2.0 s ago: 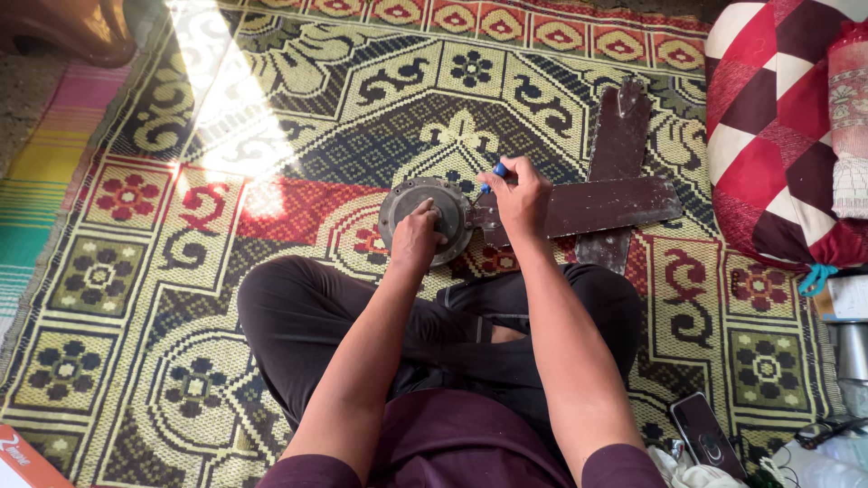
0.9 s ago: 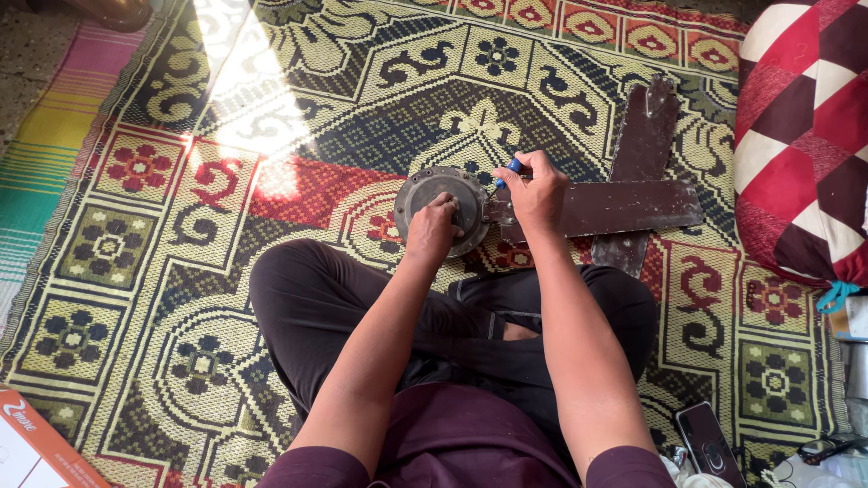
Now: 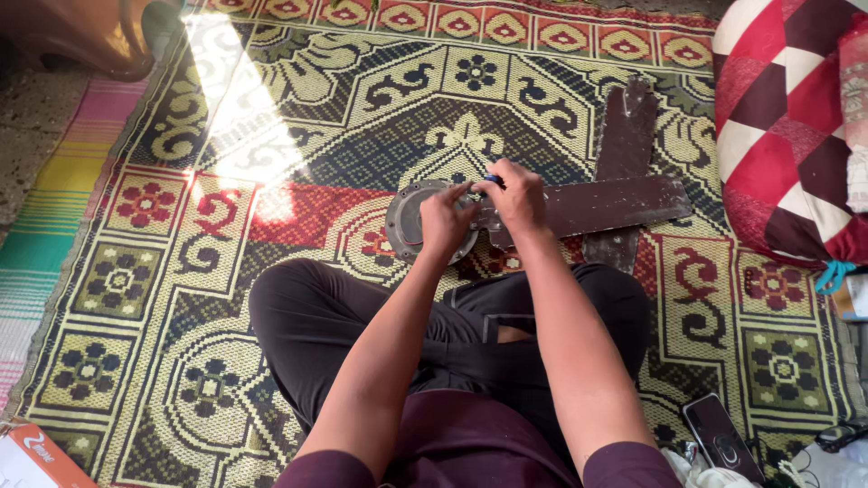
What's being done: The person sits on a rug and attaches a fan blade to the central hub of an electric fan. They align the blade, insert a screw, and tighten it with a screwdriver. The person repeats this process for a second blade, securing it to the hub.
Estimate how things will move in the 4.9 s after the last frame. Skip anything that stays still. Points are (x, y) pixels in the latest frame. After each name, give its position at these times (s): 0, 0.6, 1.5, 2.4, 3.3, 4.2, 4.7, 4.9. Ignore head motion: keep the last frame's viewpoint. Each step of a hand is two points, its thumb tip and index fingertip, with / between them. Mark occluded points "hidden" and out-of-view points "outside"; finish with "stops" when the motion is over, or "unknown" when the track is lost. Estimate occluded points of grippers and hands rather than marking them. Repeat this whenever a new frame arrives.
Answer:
left hand: (477, 205)/(465, 180) (464, 177)/(460, 173) (488, 197)/(490, 185) (485, 199)/(477, 189) (485, 202)/(480, 179) (483, 193)/(475, 184) (490, 205)/(483, 181) (480, 202)/(484, 187)
right hand: (472, 181)/(490, 167) (465, 177)/(475, 175) (488, 181)/(488, 172) (475, 187)/(498, 184) (484, 186)/(494, 173) (475, 188)/(494, 181) (480, 184)/(494, 177) (476, 191)/(498, 184)

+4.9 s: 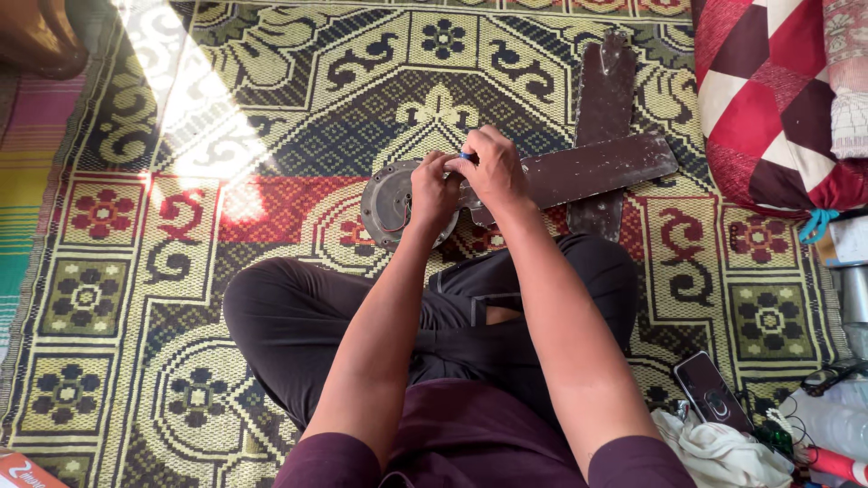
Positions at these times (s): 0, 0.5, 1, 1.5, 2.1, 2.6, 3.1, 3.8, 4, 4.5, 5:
brown fan blade: (575, 172) (575, 172) (570, 174) (565, 174) (569, 168) (573, 168) (553, 131) (551, 131) (549, 115) (493, 100) (495, 109)
blue-handled screwdriver: (465, 157) (473, 157) (512, 198) (479, 205) (495, 198) (494, 197) (496, 190) (516, 208) (514, 203) (486, 185) (470, 226)
left hand: (457, 174)/(459, 157) (456, 181)/(435, 144) (448, 232)/(390, 197) (456, 244)/(387, 192) (386, 218)/(355, 196) (393, 214)/(363, 196) (399, 220)/(369, 204) (400, 223)/(370, 204) (399, 223)/(371, 209) (399, 226)/(367, 228) (388, 210)/(365, 210)
right hand: (451, 163)/(473, 153) (465, 159)/(483, 151) (497, 221)/(521, 205) (482, 230)/(487, 180) (487, 199)/(506, 196) (486, 222)/(510, 205) (483, 202)/(501, 198) (500, 193)/(512, 198) (497, 190)/(509, 194) (472, 188)/(475, 173) (446, 218)/(461, 230)

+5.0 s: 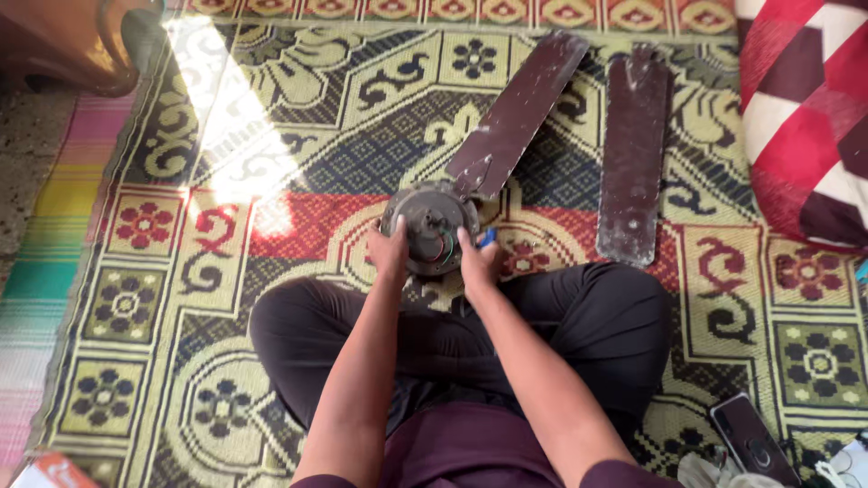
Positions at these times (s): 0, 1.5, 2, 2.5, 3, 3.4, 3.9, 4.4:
round grey fan motor hub: (430, 228) (424, 230) (422, 223) (412, 230) (413, 224) (427, 233) stops
brown fan blade: (518, 115) (394, 97) (392, 90) (351, 112) (348, 97) (362, 106) (346, 113) (337, 113)
blue-handled screwdriver: (486, 240) (493, 212) (488, 234) (564, 177) (550, 214) (480, 223) (439, 231) (521, 188)
left hand: (403, 220)/(379, 219) (410, 240)/(399, 246) (398, 236)/(395, 250) (405, 247)/(396, 261) (391, 222)/(389, 234) (401, 221)/(384, 216) (398, 219)/(390, 231) (408, 234)/(378, 204)
right hand: (461, 232)/(477, 243) (461, 233)/(496, 217) (477, 242)/(483, 228) (564, 169)/(588, 159) (560, 212)/(560, 196) (453, 236)/(489, 238) (431, 258)/(459, 218) (517, 185)/(528, 188)

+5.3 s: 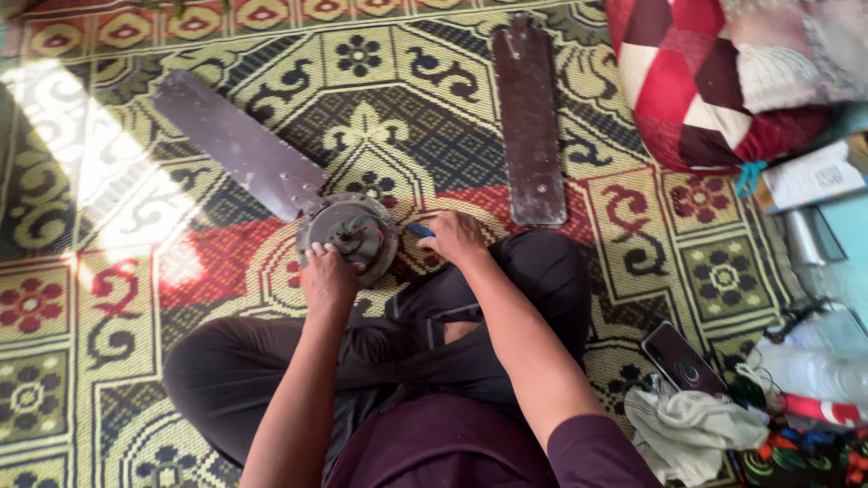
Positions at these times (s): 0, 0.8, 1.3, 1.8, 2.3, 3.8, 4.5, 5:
round grey fan motor hub: (347, 239) (353, 243) (322, 275) (322, 275) (322, 275) (320, 251) (347, 240) (350, 241)
brown fan blade: (529, 122) (529, 119) (512, 106) (407, 174) (409, 201) (569, 120) (572, 159) (561, 163)
left hand: (365, 267)/(331, 254) (366, 264)/(330, 244) (363, 197)/(327, 178) (299, 139)/(307, 132) (290, 226)/(299, 209) (346, 246)/(322, 224) (381, 253)/(386, 214) (368, 255)/(383, 225)
right hand: (425, 244)/(446, 244) (515, 192)/(581, 178) (553, 174)/(573, 156) (560, 197)/(559, 177) (613, 227)/(519, 179) (468, 203)/(486, 166) (471, 217)/(491, 188) (464, 213)/(483, 191)

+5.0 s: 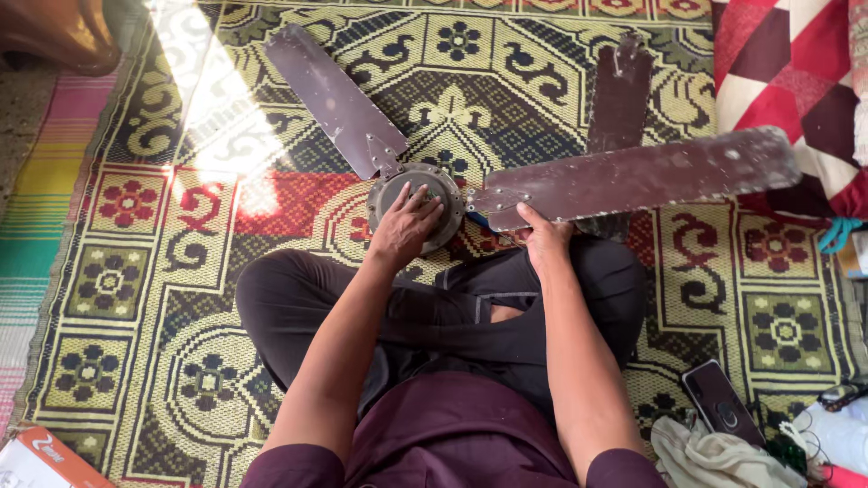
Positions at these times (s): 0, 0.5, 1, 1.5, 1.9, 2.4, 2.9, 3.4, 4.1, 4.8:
brown fan blade: (635, 178) (610, 187) (595, 196) (598, 204) (595, 198) (594, 201) (594, 205) (598, 202) (591, 206) (577, 214)
left hand: (422, 230)/(442, 205) (447, 225)/(442, 215) (450, 220)/(447, 203) (451, 219)/(439, 206) (452, 217)/(435, 205) (457, 217)/(434, 203) stops
right hand: (523, 210)/(546, 193) (509, 216)/(525, 202) (503, 221)/(517, 209) (503, 222)/(514, 213) (501, 225)/(511, 215) (502, 223)/(512, 215) (501, 226)/(510, 218) (502, 225)/(512, 216) (504, 227)/(511, 223) (506, 231)/(519, 229)

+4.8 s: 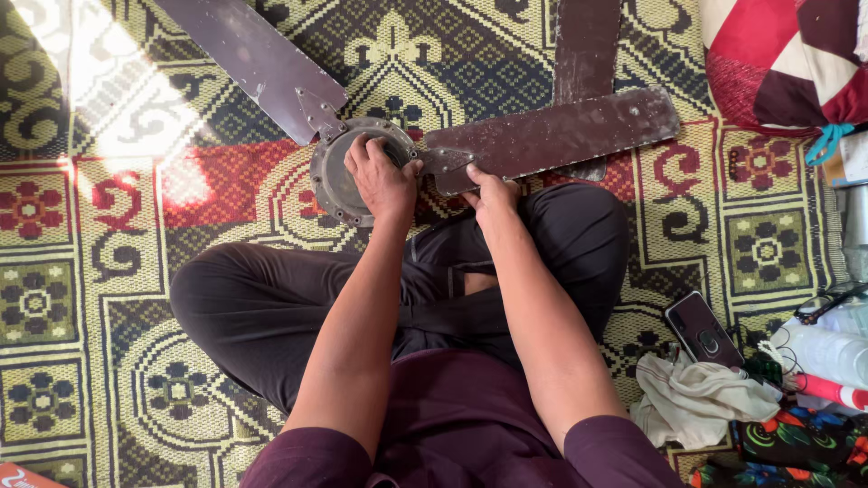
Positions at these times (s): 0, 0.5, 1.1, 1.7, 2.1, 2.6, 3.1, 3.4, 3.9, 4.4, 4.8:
blue-handled screwdriver: hidden (482, 203) (482, 203) hidden hidden hidden (435, 220) stops
right hand: (471, 168)/(486, 163) (499, 183)/(495, 187) (518, 200)/(513, 202) (464, 224)/(500, 191) (416, 216)/(451, 178) (420, 218)/(452, 198) (420, 256)/(462, 204) (435, 248)/(461, 212) (461, 211)/(464, 210) (470, 210)/(460, 216) (473, 209)/(475, 219)

